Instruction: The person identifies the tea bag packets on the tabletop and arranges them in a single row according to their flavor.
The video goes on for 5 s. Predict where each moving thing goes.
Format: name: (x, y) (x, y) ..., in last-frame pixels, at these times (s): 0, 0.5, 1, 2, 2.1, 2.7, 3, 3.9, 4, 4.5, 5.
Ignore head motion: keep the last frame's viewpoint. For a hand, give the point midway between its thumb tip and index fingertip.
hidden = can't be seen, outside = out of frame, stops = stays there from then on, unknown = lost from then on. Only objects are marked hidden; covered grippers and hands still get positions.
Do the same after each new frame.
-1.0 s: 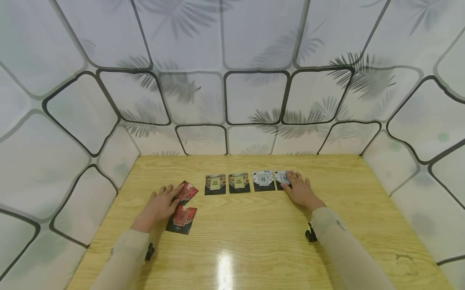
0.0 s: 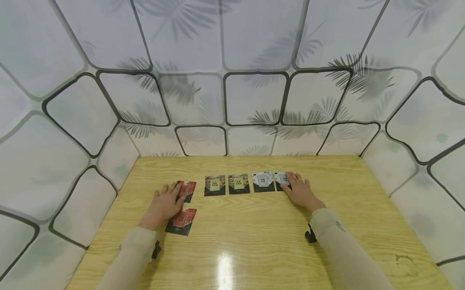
red and black tea bag packet: (181, 221) (181, 221) (181, 221) (181, 221) (181, 221) (181, 221) (181, 221) (175, 218) (174, 218) (167, 215) (163, 210)

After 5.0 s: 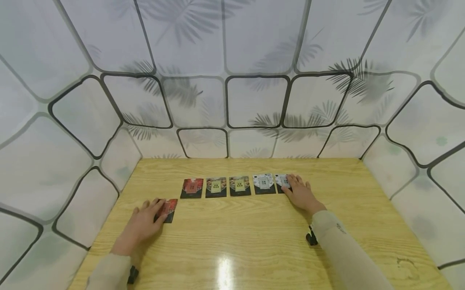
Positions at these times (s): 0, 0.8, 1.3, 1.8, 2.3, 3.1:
red and black tea bag packet: (164, 211) (165, 203) (166, 200) (167, 197) (168, 195) (170, 192)
left hand: (166, 207) (166, 199) (167, 196) (167, 193) (168, 192) (170, 188)

